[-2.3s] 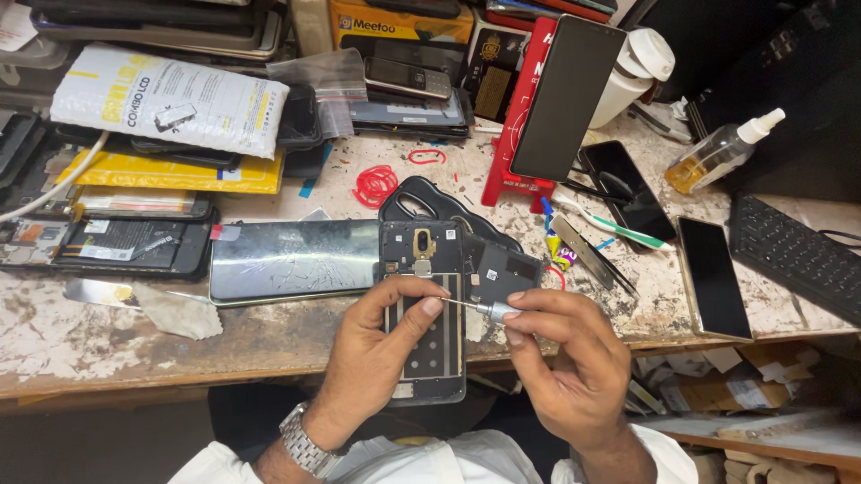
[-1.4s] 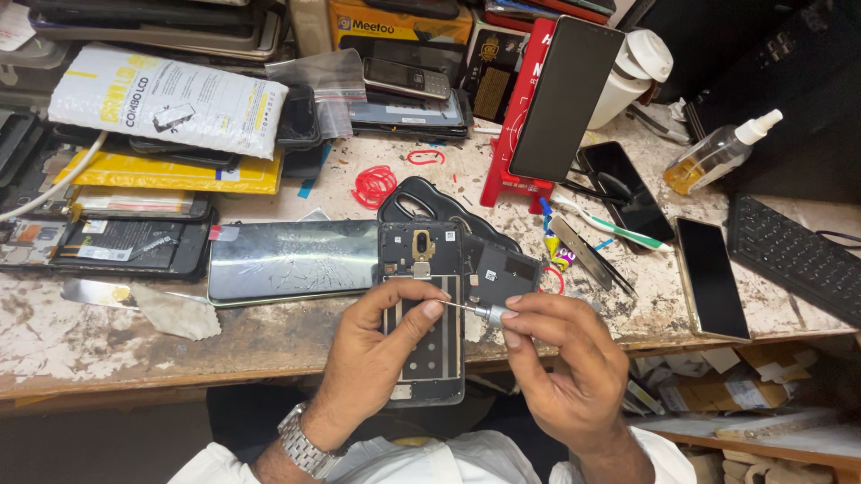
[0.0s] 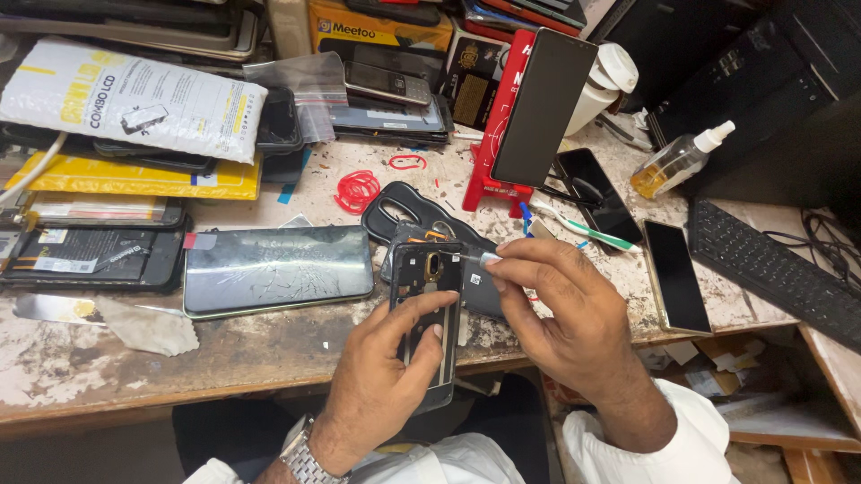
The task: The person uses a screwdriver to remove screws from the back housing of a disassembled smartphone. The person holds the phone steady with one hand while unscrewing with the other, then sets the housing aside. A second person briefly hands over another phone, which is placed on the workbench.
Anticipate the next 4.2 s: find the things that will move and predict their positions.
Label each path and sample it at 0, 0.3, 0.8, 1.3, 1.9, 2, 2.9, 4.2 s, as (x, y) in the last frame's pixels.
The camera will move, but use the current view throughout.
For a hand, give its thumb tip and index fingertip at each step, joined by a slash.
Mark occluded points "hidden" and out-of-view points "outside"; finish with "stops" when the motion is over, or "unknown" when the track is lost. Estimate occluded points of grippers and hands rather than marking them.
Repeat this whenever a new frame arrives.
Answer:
black smartphone with back cover removed: (422, 327) (422, 324) (419, 324) (415, 316) (406, 311) (406, 311) (413, 298) (343, 254)
silver precision screwdriver: (491, 261) (479, 260) (479, 257) (502, 293) (480, 296) (479, 296) (491, 290) (439, 346)
left hand: (436, 333)/(451, 295) (436, 329)/(451, 293) (431, 329)/(446, 291) (430, 304)/(437, 281) (421, 299)/(424, 294) (419, 301)/(422, 295) (432, 292)/(435, 270) (365, 281)/(326, 199)
right hand: (495, 282)/(494, 267) (490, 301)/(483, 273) (495, 284)/(482, 265) (512, 312)/(513, 295) (490, 316)/(488, 301) (490, 317)/(488, 302) (501, 306)/(501, 298) (453, 363)/(445, 352)

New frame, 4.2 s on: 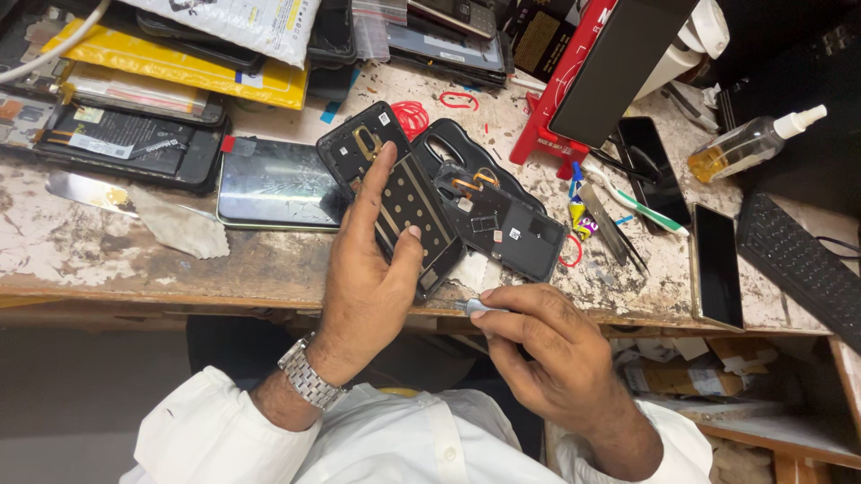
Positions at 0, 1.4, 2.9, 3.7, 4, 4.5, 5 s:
black smartphone with back cover removed: (394, 204) (388, 204) (371, 201) (369, 193) (372, 191) (374, 188) (383, 184)
silver precision screwdriver: (478, 309) (470, 308) (432, 296) (439, 297) (433, 298) (440, 297) (446, 291)
left hand: (411, 235)/(385, 145) (405, 234)/(381, 145) (391, 233)/(364, 139) (387, 222)/(363, 128) (387, 225)/(360, 130) (389, 219)/(367, 124) (402, 218)/(379, 123)
right hand: (487, 327)/(485, 316) (482, 329)/(474, 315) (441, 344)/(440, 306) (442, 311)/(445, 280) (445, 345)/(441, 314) (448, 312)/(450, 282) (448, 313)/(450, 267)

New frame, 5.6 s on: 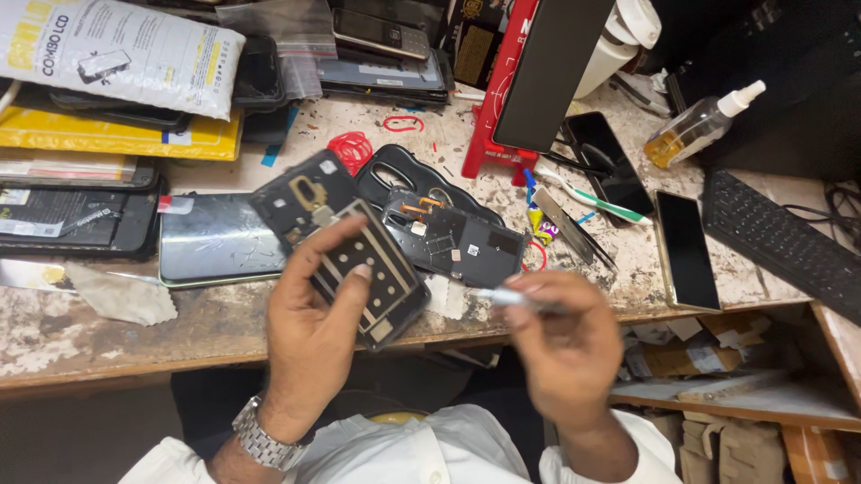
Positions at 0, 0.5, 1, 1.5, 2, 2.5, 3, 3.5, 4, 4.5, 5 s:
black smartphone with back cover removed: (343, 250) (381, 279) (385, 283) (387, 287) (386, 286) (373, 277) stops
silver precision screwdriver: (511, 297) (475, 282) (468, 296) (471, 304) (494, 300) (570, 243) (518, 246) (516, 243) (515, 248) (469, 281) (469, 280)
left hand: (364, 273)/(359, 220) (404, 288)/(405, 279) (404, 297)/(408, 284) (401, 309)/(406, 295) (398, 300)/(402, 292) (385, 283)/(385, 273) (397, 281)/(398, 268) (398, 277)/(402, 256) (401, 271)/(407, 252) (401, 276)/(406, 263) (399, 276)/(404, 264)
right hand: (515, 308)/(536, 289) (487, 292)/(500, 276) (479, 314)/(494, 301) (479, 323)/(495, 309) (503, 317)/(524, 304) (570, 252)/(593, 234) (511, 250)/(524, 235) (508, 248)/(521, 232) (513, 260)/(531, 242) (469, 297)/(490, 280) (468, 296)/(491, 279)

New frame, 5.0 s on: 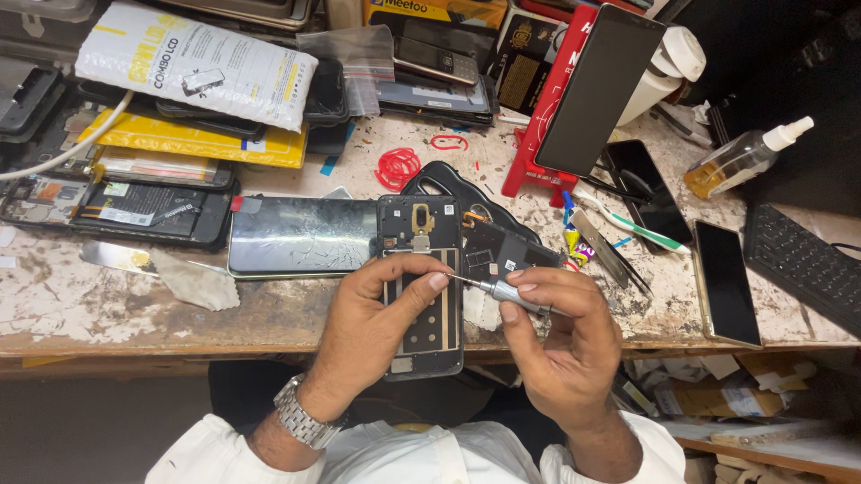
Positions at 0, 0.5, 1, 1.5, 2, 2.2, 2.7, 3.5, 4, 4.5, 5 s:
silver precision screwdriver: (509, 292) (531, 289) (520, 262) (475, 244) (525, 238) (517, 234) (510, 234) (509, 235) (506, 234) (507, 234) (512, 237)
left hand: (440, 284)/(445, 273) (443, 286)/(452, 275) (447, 297)/(447, 287) (447, 300)/(448, 293) (442, 298)/(441, 291) (443, 299)/(444, 292) (446, 297)/(444, 291) (440, 296)/(443, 293) (441, 294)/(442, 291) (446, 297)/(445, 290) (448, 297)/(446, 292)
right hand: (506, 307)/(530, 292) (527, 304)/(554, 288) (519, 277)/(539, 261) (482, 260)/(492, 246) (530, 252)/(541, 237) (522, 249)/(532, 232) (516, 246)/(526, 233) (515, 257)/(522, 253) (512, 259)/(519, 252) (515, 259)/(521, 251) (520, 260)/(526, 254)

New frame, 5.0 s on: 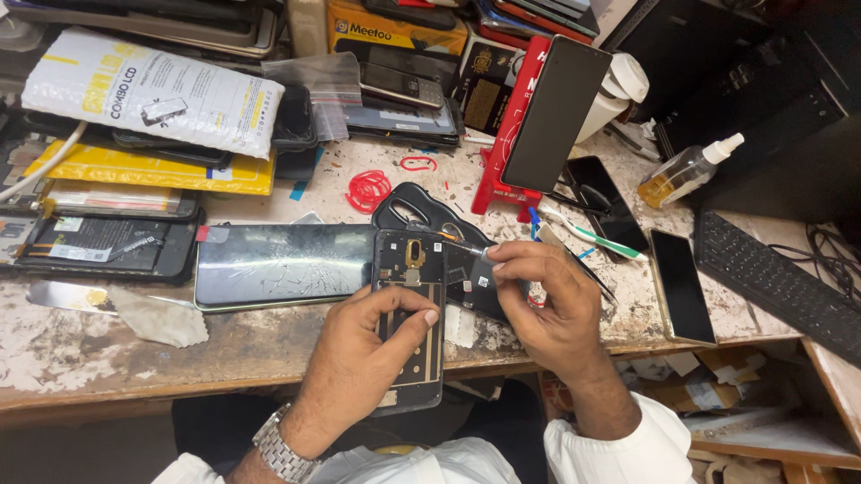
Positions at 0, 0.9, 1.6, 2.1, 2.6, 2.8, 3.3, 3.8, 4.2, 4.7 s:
black smartphone with back cover removed: (406, 320) (404, 328) (402, 325) (402, 325) (401, 317) (396, 309) (405, 308) (405, 309) (399, 300) (324, 267)
silver precision screwdriver: (490, 254) (478, 251) (473, 225) (470, 224) (474, 228) (509, 272) (478, 305) (473, 307) (518, 306) (458, 339)
left hand: (430, 317)/(427, 312) (430, 324)/(429, 315) (420, 323)/(421, 317) (421, 319)/(420, 313) (414, 308)/(418, 303) (403, 297)/(416, 290) (409, 298)/(423, 293) (408, 297)/(421, 294) (397, 289)/(413, 262) (347, 292)/(321, 226)
right hand: (498, 276)/(504, 271) (481, 266)/(483, 237) (467, 225)/(477, 206) (464, 231)/(469, 212) (484, 245)/(486, 226) (509, 287)/(530, 268) (482, 321)/(502, 308) (477, 330)/(494, 318) (519, 321)/(549, 309) (465, 354)/(480, 343)

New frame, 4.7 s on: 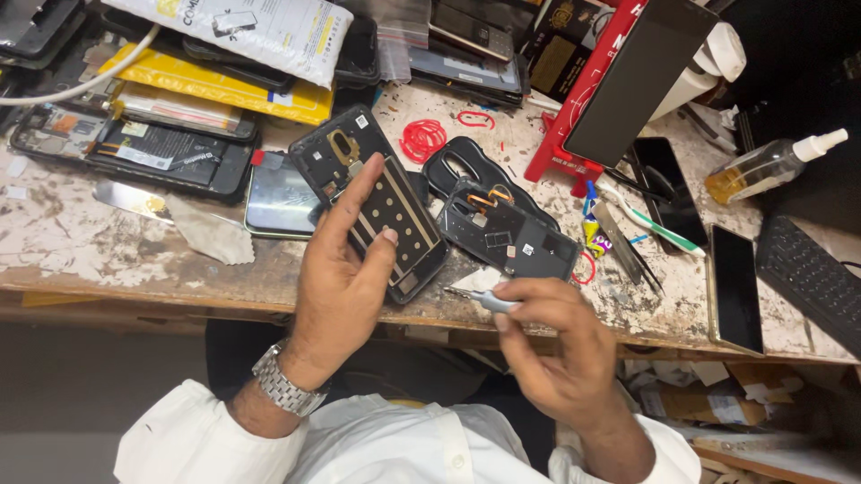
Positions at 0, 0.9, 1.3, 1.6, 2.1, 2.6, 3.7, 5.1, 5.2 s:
black smartphone with back cover removed: (370, 206) (367, 208) (368, 205) (367, 206) (365, 201) (369, 201) (384, 208) (398, 227) (400, 228)
silver precision screwdriver: (498, 301) (479, 282) (466, 273) (472, 272) (466, 268) (476, 266) (605, 273) (489, 243) (489, 244)
left hand: (389, 236)/(373, 162) (385, 237)/(371, 164) (387, 236)/(375, 162) (385, 237)/(374, 162) (383, 233)/(368, 157) (386, 233)/(371, 156) (404, 234)/(383, 163) (419, 227)/(423, 221) (420, 230)/(424, 224)
right hand: (502, 318)/(522, 308) (485, 301)/(498, 291) (489, 310)/(480, 282) (474, 274)/(482, 237) (476, 297)/(469, 268) (477, 284)/(479, 249) (593, 270)/(615, 260) (483, 260)/(513, 237) (483, 260)/(513, 240)

